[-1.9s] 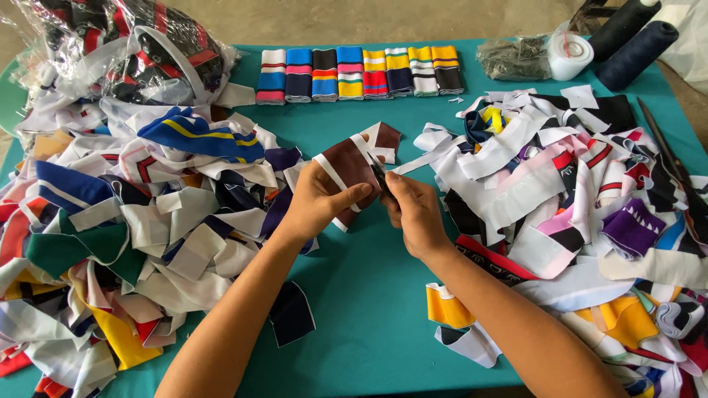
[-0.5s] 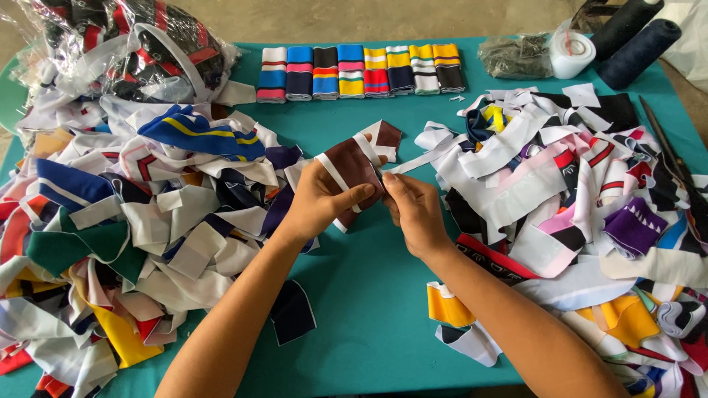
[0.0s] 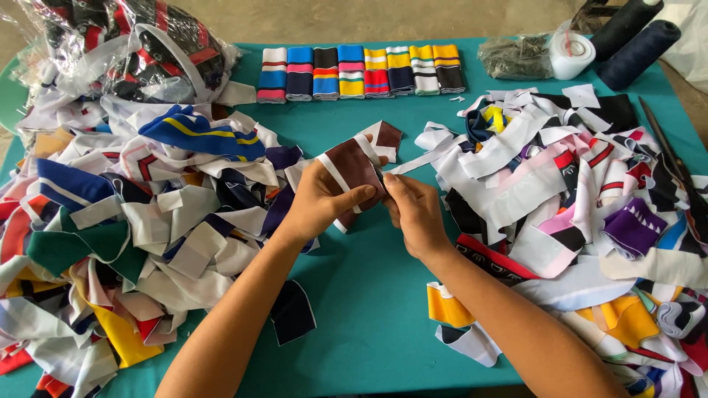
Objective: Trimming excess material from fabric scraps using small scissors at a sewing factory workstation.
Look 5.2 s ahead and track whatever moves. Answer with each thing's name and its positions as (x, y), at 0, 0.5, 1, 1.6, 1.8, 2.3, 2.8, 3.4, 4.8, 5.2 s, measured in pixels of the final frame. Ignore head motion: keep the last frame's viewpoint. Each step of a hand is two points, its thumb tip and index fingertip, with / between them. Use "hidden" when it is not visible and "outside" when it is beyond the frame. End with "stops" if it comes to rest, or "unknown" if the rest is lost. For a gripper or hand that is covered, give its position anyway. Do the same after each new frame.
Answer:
brown fabric scrap with white edges: (352, 172) (355, 173) (359, 176) (359, 178) (358, 176) (363, 179) stops
small red and green thread snips: (381, 178) (383, 180) (385, 180) (385, 181) (386, 181) (388, 183) (390, 184) stops
left hand: (383, 194)/(374, 144) (386, 192)/(380, 154) (389, 199)/(383, 160) (391, 201)/(384, 156) (386, 200)/(382, 158) (396, 203)/(391, 163) (395, 207)/(389, 167) (389, 210)/(387, 166) (389, 213)/(386, 172) (393, 214)/(391, 168)

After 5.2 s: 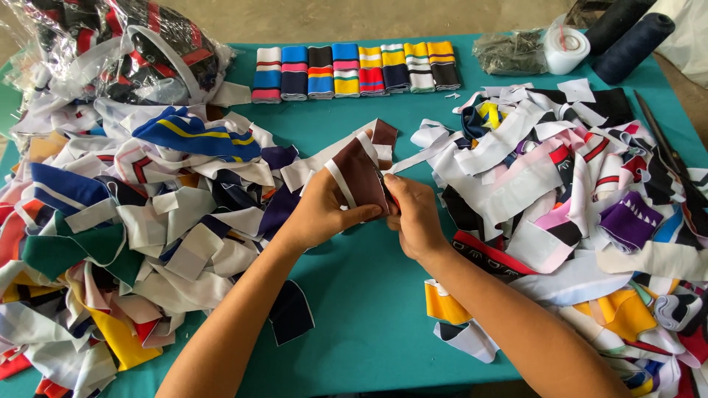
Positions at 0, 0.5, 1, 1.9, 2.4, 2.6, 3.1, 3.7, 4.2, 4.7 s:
brown fabric scrap with white edges: (358, 175) (359, 175) (359, 175) (342, 183) (339, 176) (338, 170) (326, 165) (332, 172) (339, 182) (337, 173)
small red and green thread snips: (386, 186) (387, 185) (385, 184) (402, 164) (406, 156) (410, 152) (410, 163) (416, 148) (389, 163) (385, 180)
thin white fabric strip: hidden hidden hidden (370, 171) (381, 166) (386, 176) (382, 186) (387, 182) (403, 171) (420, 160)
left hand: (388, 212)/(385, 166) (385, 212)/(380, 171) (385, 213)/(380, 172) (350, 149)/(366, 157) (336, 153)/(338, 157) (340, 159)/(335, 146) (338, 160)/(319, 128) (339, 150)/(337, 149) (341, 157)/(340, 166) (338, 159)/(338, 161)
right hand: (384, 174)/(390, 208) (387, 172)/(390, 203) (387, 172)/(391, 204) (376, 175)/(376, 172) (389, 164)/(389, 164) (393, 159)/(395, 154) (398, 159)/(394, 158) (407, 150)/(399, 149) (394, 154)/(377, 176) (391, 166)/(373, 187)

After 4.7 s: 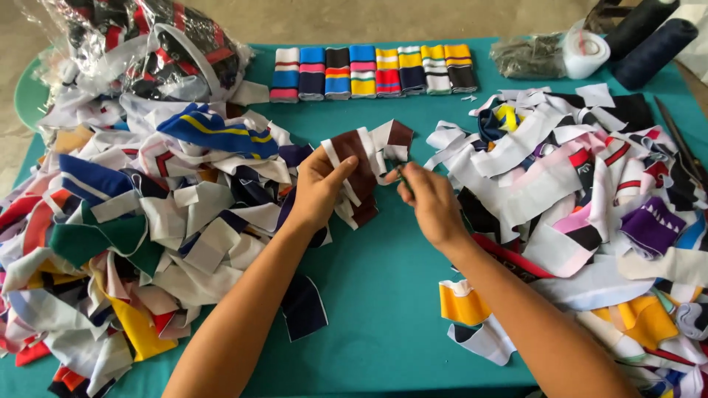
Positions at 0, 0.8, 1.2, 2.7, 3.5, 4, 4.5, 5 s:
small red and green thread snips: (403, 179) (383, 175) (389, 173) (392, 177) (392, 176) (395, 178) (385, 175) (383, 170)
left hand: (356, 157)/(355, 160) (375, 160)/(354, 145) (386, 173)/(367, 148) (391, 182)/(371, 138) (389, 186)/(370, 138) (397, 191)/(377, 143) (350, 158)/(356, 168) (367, 166)/(358, 146)
right hand: (409, 165)/(390, 186) (390, 166)/(398, 210) (398, 169)/(401, 207) (399, 170)/(405, 210) (397, 172)/(403, 207) (401, 170)/(401, 203) (396, 170)/(398, 209) (396, 168)/(399, 207)

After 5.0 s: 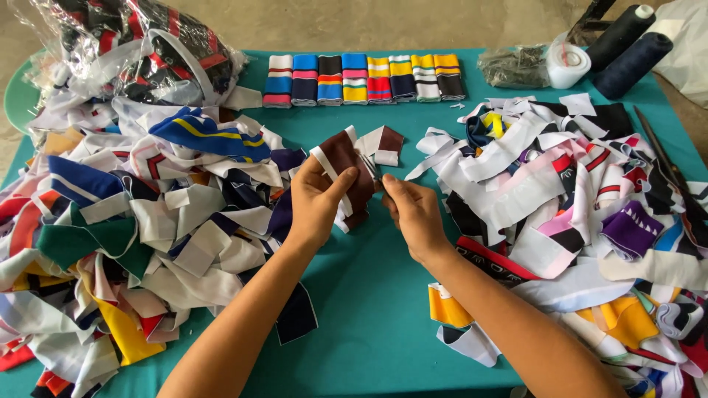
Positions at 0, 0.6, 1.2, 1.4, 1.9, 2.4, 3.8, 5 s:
brown fabric scrap with white edges: (344, 171) (350, 172) (360, 173) (360, 173) (362, 173) (364, 176) (366, 177) (371, 179)
small red and green thread snips: (373, 174) (377, 176) (387, 184) (387, 184) (389, 183) (389, 184) (393, 185) (396, 180)
left hand: (357, 169)/(348, 150) (359, 171)/(354, 167) (374, 181)/(367, 169) (376, 180)/(369, 168) (377, 181)/(371, 172) (384, 183)/(375, 170) (385, 189)/(378, 169) (388, 194)/(381, 163)
right hand: (386, 172)/(389, 210) (387, 172)/(389, 211) (393, 174)/(393, 209) (392, 174)/(392, 207) (395, 174)/(394, 208) (394, 174)/(396, 209) (393, 172)/(400, 208) (401, 171)/(400, 207)

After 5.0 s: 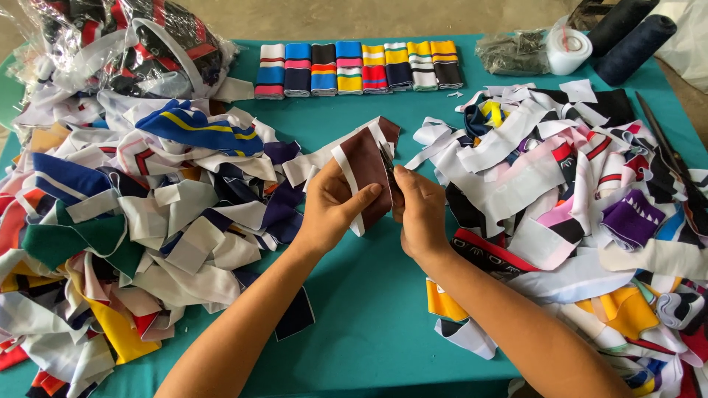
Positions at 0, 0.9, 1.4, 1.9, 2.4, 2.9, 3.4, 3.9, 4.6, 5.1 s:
brown fabric scrap with white edges: (364, 171) (369, 174) (368, 172) (348, 194) (361, 197) (358, 203) (339, 185) (332, 168) (343, 167) (351, 177)
small red and green thread snips: (391, 172) (392, 173) (391, 171) (420, 160) (423, 156) (402, 147) (378, 184) (367, 179) (373, 183) (375, 180)
thin white fabric strip: hidden hidden hidden (375, 185) (383, 178) (393, 190) (418, 157) stops
left hand: (382, 187)/(375, 155) (387, 191)/(378, 152) (387, 188)/(378, 153) (362, 164)/(363, 188) (363, 191)/(354, 215) (359, 168)/(359, 182) (324, 150)/(332, 167) (350, 156)/(341, 153) (367, 171)/(359, 154) (362, 166)/(358, 154)
right hand: (395, 163)/(395, 200) (395, 157)/(392, 196) (395, 165)/(393, 196) (398, 153)/(392, 185) (390, 173)/(391, 175) (408, 137)/(389, 157) (380, 164)/(366, 197) (374, 171)/(366, 205) (381, 169)/(368, 204) (383, 166)/(372, 201)

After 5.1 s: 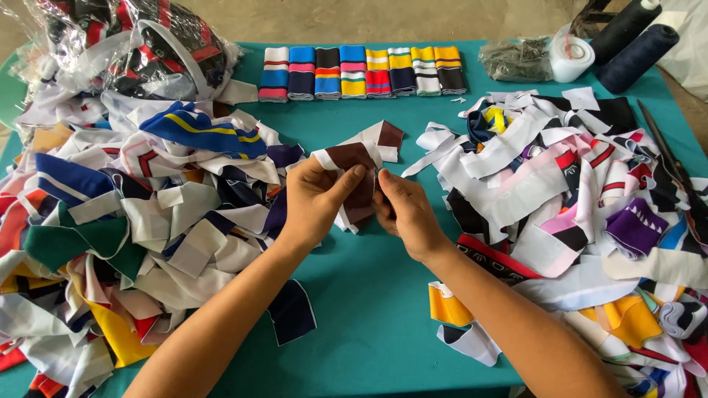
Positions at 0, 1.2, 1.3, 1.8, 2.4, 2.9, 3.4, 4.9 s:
brown fabric scrap with white edges: (354, 180) (354, 181) (354, 181) (357, 180) (361, 178) (362, 178) (362, 178) (373, 174)
small red and green thread snips: (378, 184) (379, 184) (379, 184) (382, 186) (390, 193) (391, 193) (393, 193) (399, 193)
left hand: (366, 169)/(362, 157) (368, 173)/(363, 154) (366, 173)/(363, 153) (371, 176)/(367, 156) (377, 181)/(373, 162) (381, 182)/(376, 164) (379, 186)/(376, 162) (388, 197)/(385, 171)
right hand: (386, 169)/(375, 204) (386, 168)/(380, 206) (386, 169)/(379, 205) (388, 168)/(379, 206) (392, 167)/(384, 204) (392, 165)/(385, 204) (392, 166)/(387, 205) (399, 168)/(392, 208)

